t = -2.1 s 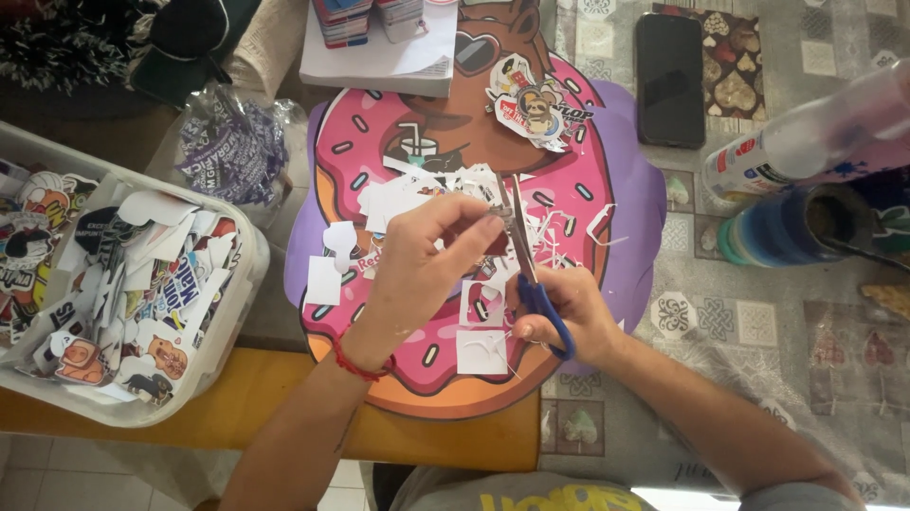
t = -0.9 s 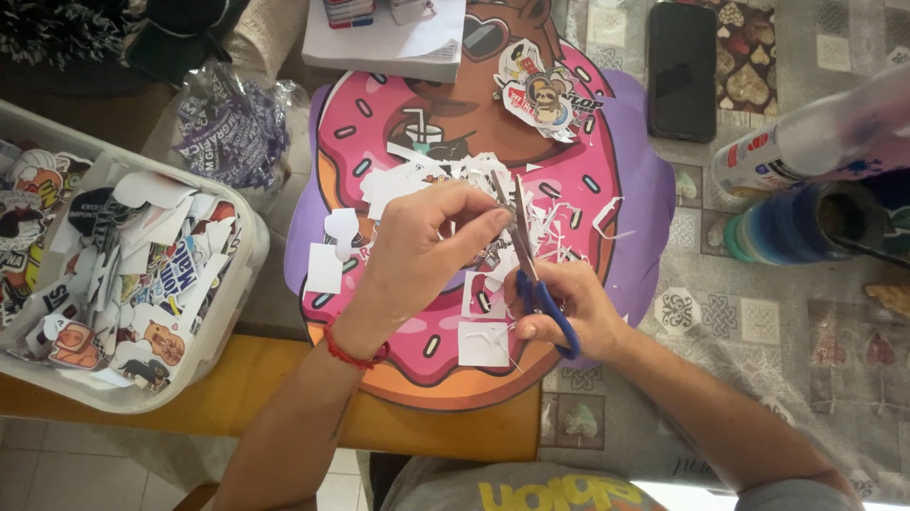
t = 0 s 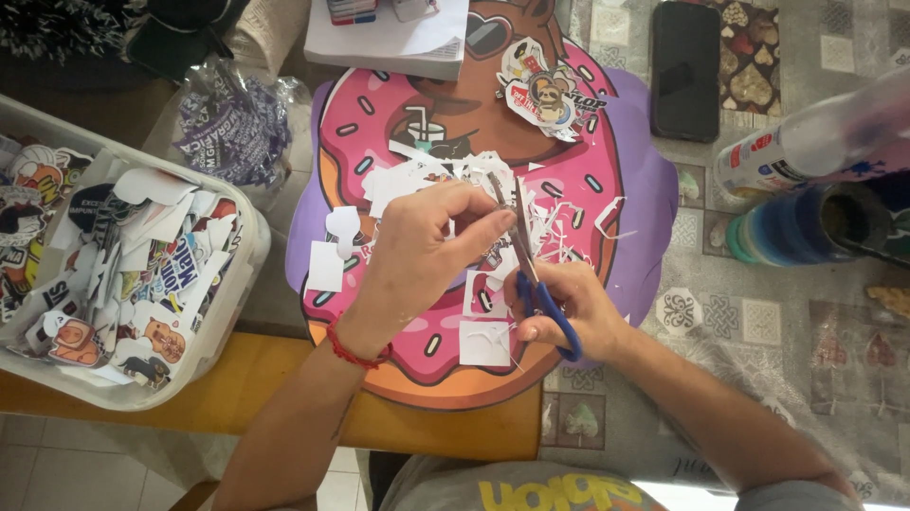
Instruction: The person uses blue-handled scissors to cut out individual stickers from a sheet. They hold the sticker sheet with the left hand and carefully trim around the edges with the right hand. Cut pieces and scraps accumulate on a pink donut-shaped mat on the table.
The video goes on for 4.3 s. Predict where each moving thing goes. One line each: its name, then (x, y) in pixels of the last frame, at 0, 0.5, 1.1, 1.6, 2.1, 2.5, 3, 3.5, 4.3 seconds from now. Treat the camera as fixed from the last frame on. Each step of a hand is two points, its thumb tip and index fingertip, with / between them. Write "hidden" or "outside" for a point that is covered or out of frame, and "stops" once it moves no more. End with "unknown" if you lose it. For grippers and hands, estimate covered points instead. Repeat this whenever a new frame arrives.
blue-handled scissors: (529, 267) (537, 264) (547, 260) (545, 259) (540, 260) (543, 258) (543, 256) (571, 230) (517, 267)
small grayish sticker: (512, 213) (525, 228) (535, 232) (534, 231) (526, 233) (534, 234) (533, 235) (528, 259) (501, 220)
left hand: (507, 215)/(500, 229) (515, 227)/(515, 234) (529, 236)/(533, 252) (525, 234)/(526, 251) (514, 236)/(513, 256) (525, 235)/(524, 254) (524, 237)/(530, 241) (523, 262)/(527, 262) (495, 219)/(497, 229)
right hand: (511, 335)/(509, 307) (512, 334)/(508, 307) (526, 328)/(507, 301) (527, 328)/(511, 297) (521, 324)/(514, 301) (526, 324)/(514, 300) (520, 318)/(521, 303) (528, 269)/(531, 266) (499, 337)/(493, 294)

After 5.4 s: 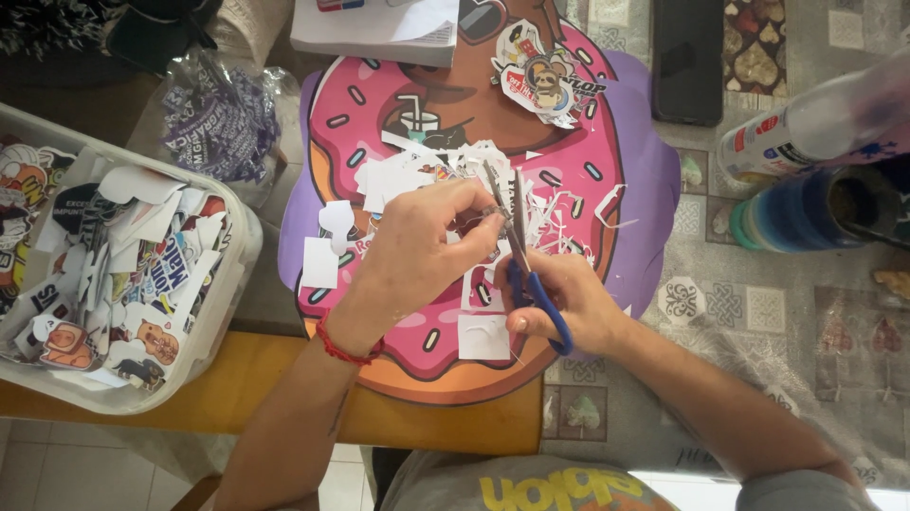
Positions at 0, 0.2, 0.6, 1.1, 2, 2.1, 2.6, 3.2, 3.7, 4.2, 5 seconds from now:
blue-handled scissors: (520, 260) (523, 259) (522, 256) (521, 255) (534, 252) (540, 251) (538, 251) (539, 250) (536, 249) (545, 235) (596, 199)
small grayish sticker: (498, 214) (497, 211) (498, 208) (498, 207) (525, 229) (533, 230) (530, 230) (531, 228) (523, 224) (485, 185) (550, 74)
left hand: (499, 218)/(494, 229) (496, 218)/(493, 226) (496, 216)/(494, 223) (493, 211)/(491, 219) (513, 228)/(521, 234) (520, 237)/(526, 241) (514, 232)/(518, 248) (516, 232)/(517, 248) (508, 231)/(513, 244) (485, 177)/(494, 186) (535, 44)/(548, 27)
right hand: (500, 326)/(500, 295) (503, 321)/(504, 294) (504, 319)/(506, 295) (505, 318)/(507, 295) (508, 325)/(507, 295) (514, 322)/(511, 290) (516, 326)/(526, 297) (523, 318)/(527, 295) (521, 319)/(526, 302) (533, 298)/(512, 286) (587, 235)/(544, 235)

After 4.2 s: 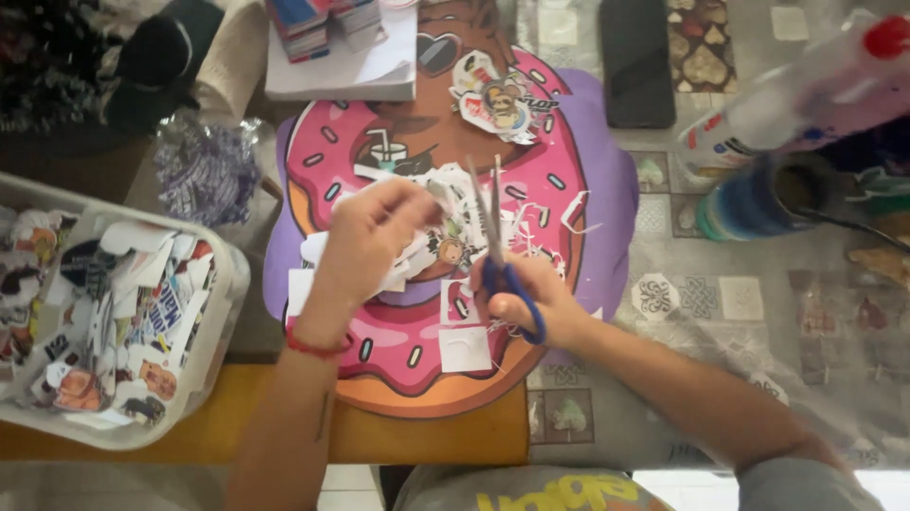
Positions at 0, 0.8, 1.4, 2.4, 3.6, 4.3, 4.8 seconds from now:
blue-handled scissors: (495, 248) (540, 211) (532, 213) (539, 207) (560, 194) (490, 250) (492, 251)
small grayish sticker: (434, 207) (495, 98) stops
Red Bull logo sticker: (367, 254) (367, 254) (377, 242) (439, 223) (476, 185) (436, 184) (438, 184)
left hand: (433, 199)/(443, 208) (478, 74)/(490, 57) (351, 275)/(340, 261) (398, 234)/(394, 226) (501, 221)/(505, 227) (463, 211)/(461, 231) (465, 212)/(463, 231)
right hand: (486, 309)/(471, 300) (531, 246)/(499, 249) (531, 243)/(492, 247) (512, 239)/(494, 238) (516, 229)/(515, 232) (467, 319)/(464, 278) (468, 321)/(463, 272)

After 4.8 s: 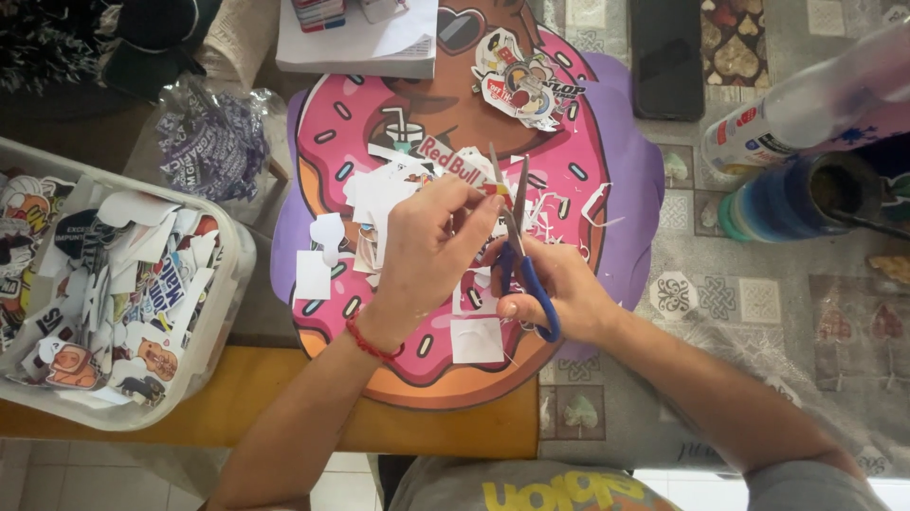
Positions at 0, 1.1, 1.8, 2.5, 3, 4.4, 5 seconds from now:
blue-handled scissors: (516, 238) (521, 239) (535, 237) (526, 238) (533, 236) (548, 216) (499, 253)
Red Bull logo sticker: (461, 168) (453, 198) (474, 229) (458, 222) (471, 226) (515, 166) (492, 148)
left hand: (493, 197)/(488, 217) (498, 208)/(499, 217) (515, 216)/(519, 223) (504, 210)/(506, 218) (512, 210)/(516, 218) (501, 217)/(508, 219) (468, 203)/(467, 212)
right hand: (490, 310)/(484, 260) (500, 307)/(498, 283) (505, 314)/(507, 286) (512, 309)/(504, 287) (515, 303)/(506, 284) (505, 264)/(508, 266) (488, 322)/(492, 288)

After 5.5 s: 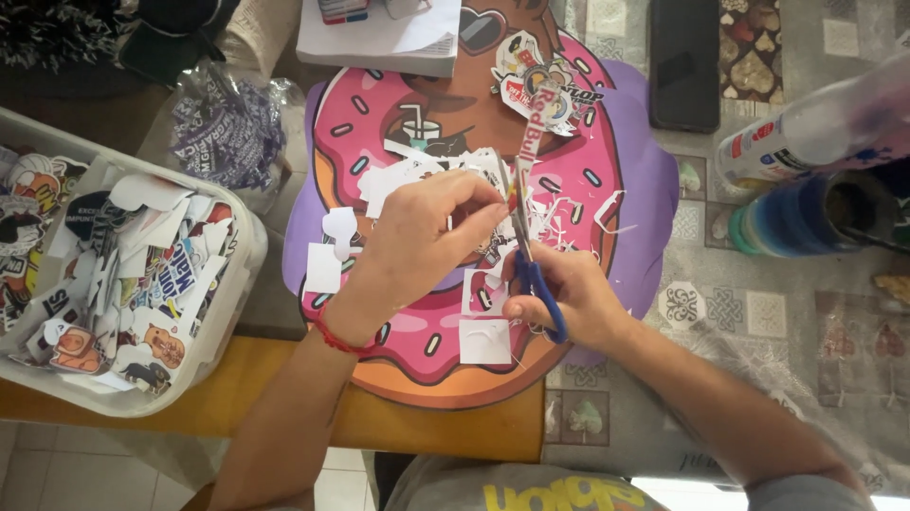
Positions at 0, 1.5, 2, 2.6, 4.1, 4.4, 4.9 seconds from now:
Red Bull logo sticker: (529, 149) (522, 152) (502, 152) (492, 163) (501, 186) (498, 188) (529, 179)
left hand: (500, 208)/(502, 208) (508, 211)/(511, 215) (513, 206)/(514, 220) (517, 209)/(515, 215) (494, 228)/(499, 230) (487, 234)/(492, 234) (493, 217)/(496, 223)
right hand: (505, 309)/(509, 280) (508, 317)/(508, 292) (512, 320)/(511, 300) (514, 319)/(516, 303) (508, 316)/(508, 295) stops

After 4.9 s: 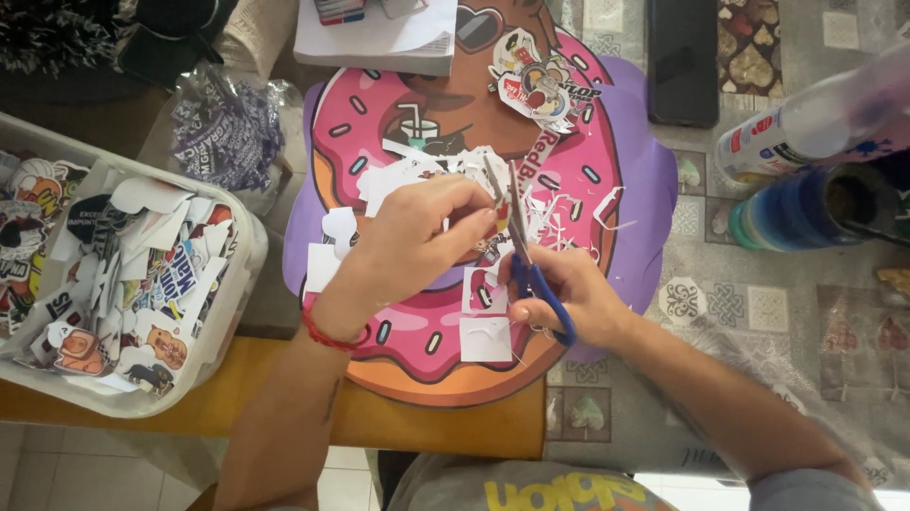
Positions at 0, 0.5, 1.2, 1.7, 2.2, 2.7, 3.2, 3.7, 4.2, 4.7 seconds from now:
Red Bull logo sticker: (526, 176) (530, 173) (528, 159) (530, 166) (519, 176) (507, 182) (506, 184) (505, 191) (498, 210) (500, 204)
left hand: (491, 214)/(495, 220) (501, 210)/(502, 221) (503, 207)/(504, 218) (505, 210)/(506, 221) (499, 198)/(496, 200) (492, 185)/(487, 188) (495, 202)/(495, 201) (501, 220)/(507, 216) (507, 225)/(510, 221) (510, 213)/(514, 214)

